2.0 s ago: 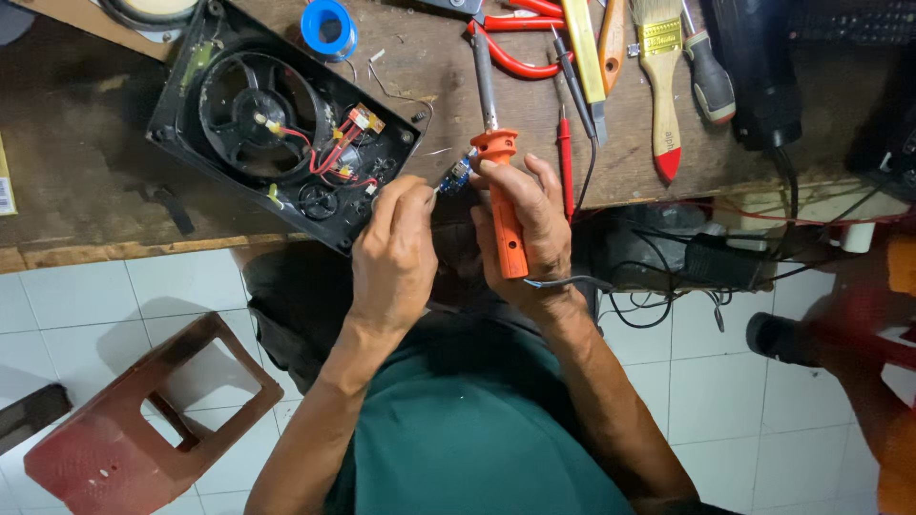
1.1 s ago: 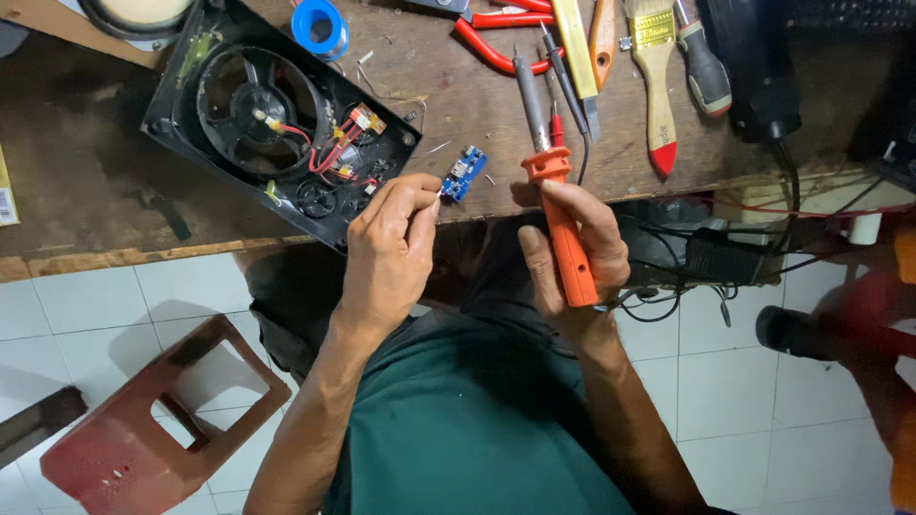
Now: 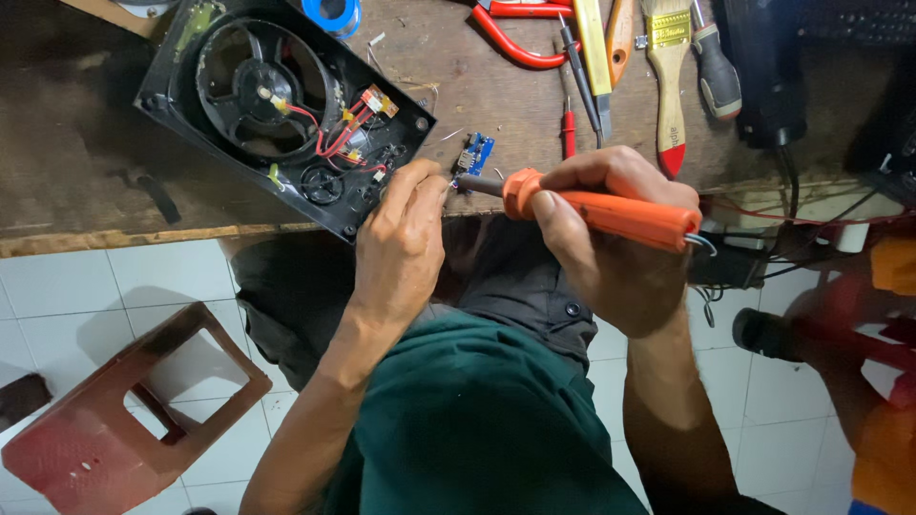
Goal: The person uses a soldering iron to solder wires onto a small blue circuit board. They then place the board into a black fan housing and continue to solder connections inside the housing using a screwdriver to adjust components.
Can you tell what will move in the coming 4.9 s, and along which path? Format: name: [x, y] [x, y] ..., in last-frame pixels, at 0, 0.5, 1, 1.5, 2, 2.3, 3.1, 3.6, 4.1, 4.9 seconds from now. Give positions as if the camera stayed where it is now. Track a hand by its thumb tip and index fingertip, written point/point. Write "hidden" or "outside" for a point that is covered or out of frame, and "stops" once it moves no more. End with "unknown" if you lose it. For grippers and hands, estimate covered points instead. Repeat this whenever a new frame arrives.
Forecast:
right hand: [541, 191]/[548, 182] [539, 189]/[543, 185] [535, 189]/[539, 185] [541, 190]/[544, 185] [542, 192]/[547, 188] [539, 194]/[545, 190] [561, 194]/[562, 183] [546, 198]/[547, 186] stops

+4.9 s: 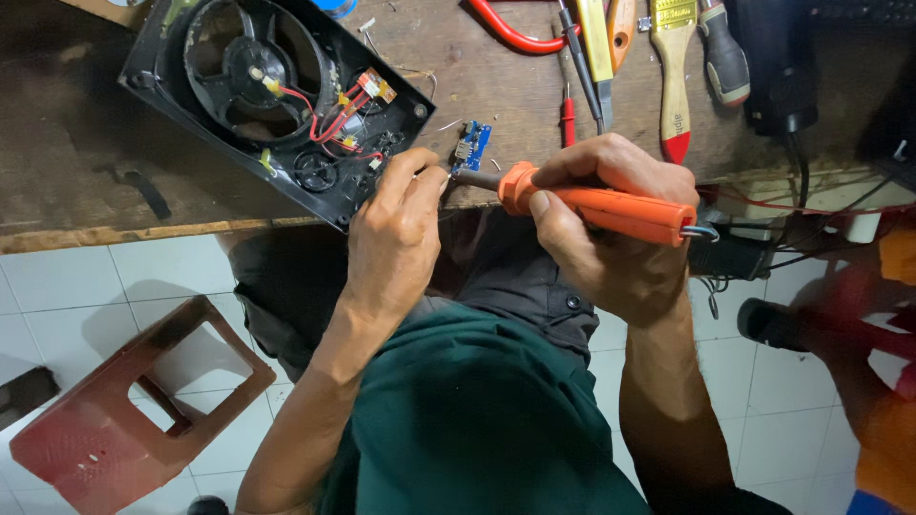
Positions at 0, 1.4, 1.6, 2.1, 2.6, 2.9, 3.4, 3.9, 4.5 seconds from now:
orange soldering iron: [563, 199] [556, 202] [591, 192] [667, 206] [866, 262] outside outside outside outside
right hand: [539, 195]/[541, 186] [534, 198]/[538, 193] [573, 189]/[571, 176] [676, 217]/[683, 193] [865, 270]/[880, 253] outside outside outside [892, 201]/outside

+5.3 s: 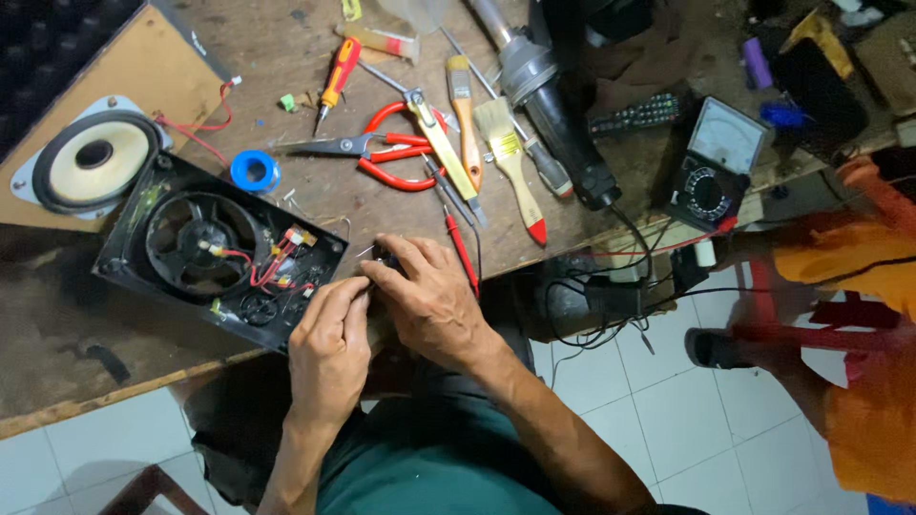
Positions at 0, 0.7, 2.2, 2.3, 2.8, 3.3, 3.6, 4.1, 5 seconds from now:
small blue circuit board: [384, 257] [377, 270] [359, 268] [355, 266] [361, 268] [382, 243] [362, 255] [369, 257] [342, 266]
black fan housing: [222, 255] [222, 255] [222, 255] [222, 255] [222, 255] [222, 255] [222, 255] [222, 255] [216, 237]
left hand: [360, 294]/[370, 280] [356, 297]/[352, 275] [354, 295]/[330, 277] [351, 294]/[325, 275] [357, 291]/[332, 274] [369, 267]/[359, 246] [345, 273]/[337, 247] [281, 331]/[251, 303] [290, 276]/[283, 268]
right hand: [380, 284]/[364, 264] [382, 288]/[380, 257] [853, 25]/outside outside [821, 5]/outside [732, 38]/[759, 18] [400, 253]/[394, 222] [369, 269]/[371, 227] [356, 261]/[356, 250]

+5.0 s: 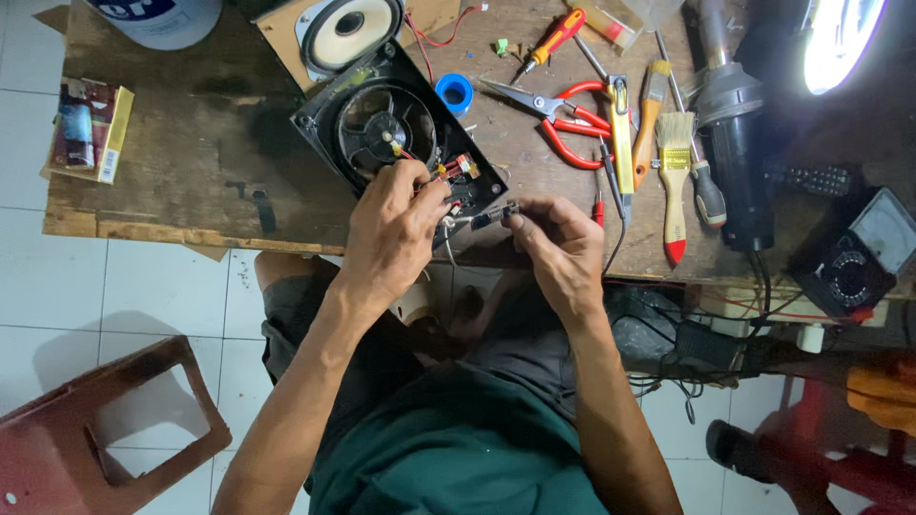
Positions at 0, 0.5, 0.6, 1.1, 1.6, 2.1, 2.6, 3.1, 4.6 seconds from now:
small blue circuit board: [494, 216] [476, 206] [470, 202] [457, 199] [462, 245] [439, 243] [465, 240] [455, 241] [445, 243]
black fan housing: [398, 146] [401, 146] [401, 146] [401, 146] [401, 146] [402, 158] [401, 160] [397, 165] [393, 167]
left hand: [444, 206]/[443, 197] [467, 219]/[471, 200] [456, 217]/[453, 204] [449, 216]/[439, 200] [442, 242]/[458, 226] [443, 239]/[439, 240] [435, 244]/[446, 249] [430, 269]/[427, 252] [414, 271]/[428, 253]
right hand: [509, 216]/[512, 206] [495, 216]/[504, 172] [499, 216]/[508, 174] [459, 258]/[457, 246] [468, 293]/[464, 250] [477, 290]/[469, 273] [481, 253]/[483, 229] [482, 244]/[480, 228] [465, 239]/[454, 230]

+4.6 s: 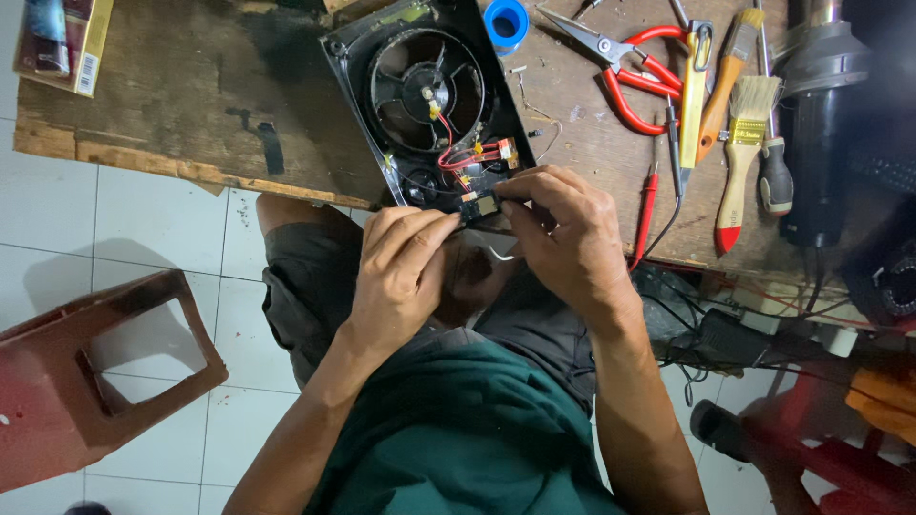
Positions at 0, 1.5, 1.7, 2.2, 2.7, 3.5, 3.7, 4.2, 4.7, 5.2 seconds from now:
small blue circuit board: [479, 206] [477, 212] [479, 210] [489, 202] [497, 198] [530, 198] [533, 204] [545, 201] stops
black fan housing: [431, 109] [432, 111] [430, 115] [429, 123] [440, 120] [449, 129] [455, 128] [472, 164] [470, 166] [476, 170]
left hand: [440, 233]/[459, 215] [450, 188]/[447, 197] [454, 179]/[448, 189] [481, 222]/[504, 176] [472, 220]/[512, 192] [492, 219]/[553, 187] [499, 226]/[560, 192] [528, 228]/[588, 165] [531, 224]/[573, 162] [537, 225]/[566, 172]
right hand: [502, 203]/[492, 191] [505, 212]/[495, 202] [506, 205]/[493, 196] [509, 195]/[502, 178] [501, 231]/[506, 216] [532, 221]/[526, 213] [536, 224]/[530, 221] [581, 220]/[567, 210] stops

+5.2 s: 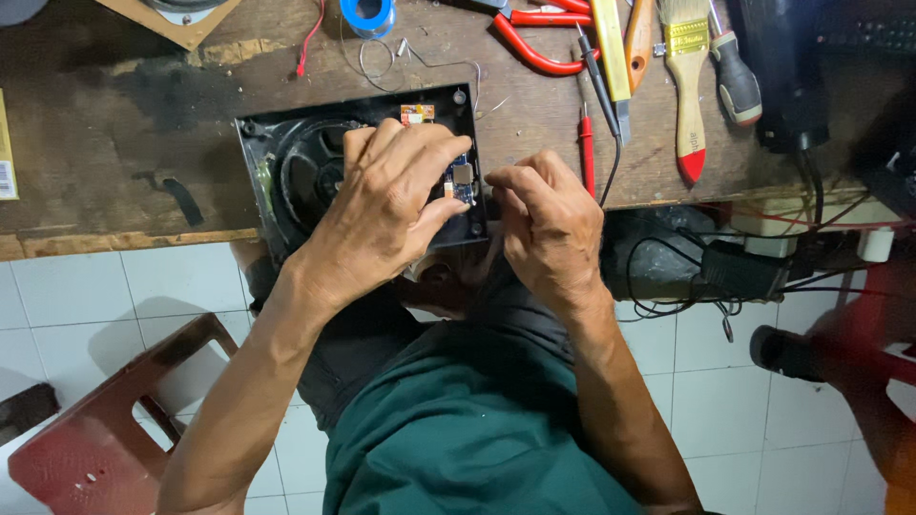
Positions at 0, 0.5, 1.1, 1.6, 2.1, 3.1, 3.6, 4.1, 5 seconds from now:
small blue circuit board: [462, 179] [466, 179] [470, 182] [459, 162] [459, 159] [461, 158] [461, 155] [466, 163] [447, 170]
red-handled scissors: [518, 17] [518, 17] [518, 17] [518, 17] [518, 17] [518, 17] [518, 17] [518, 17] outside
left hand: [462, 209]/[467, 147] [462, 199]/[466, 140] [471, 202]/[470, 148] [449, 203]/[462, 113] [453, 196]/[439, 126] [454, 194]/[439, 143] [454, 194]/[455, 117] [460, 193]/[450, 115] [448, 203]/[430, 117]
right hand: [513, 189]/[492, 181] [508, 183]/[491, 175] [494, 188]/[492, 183] [479, 195]/[463, 171] [481, 190]/[468, 169] [480, 189]/[467, 163] [480, 184]/[462, 164] [488, 199]/[490, 175] [468, 52]/[462, 1]

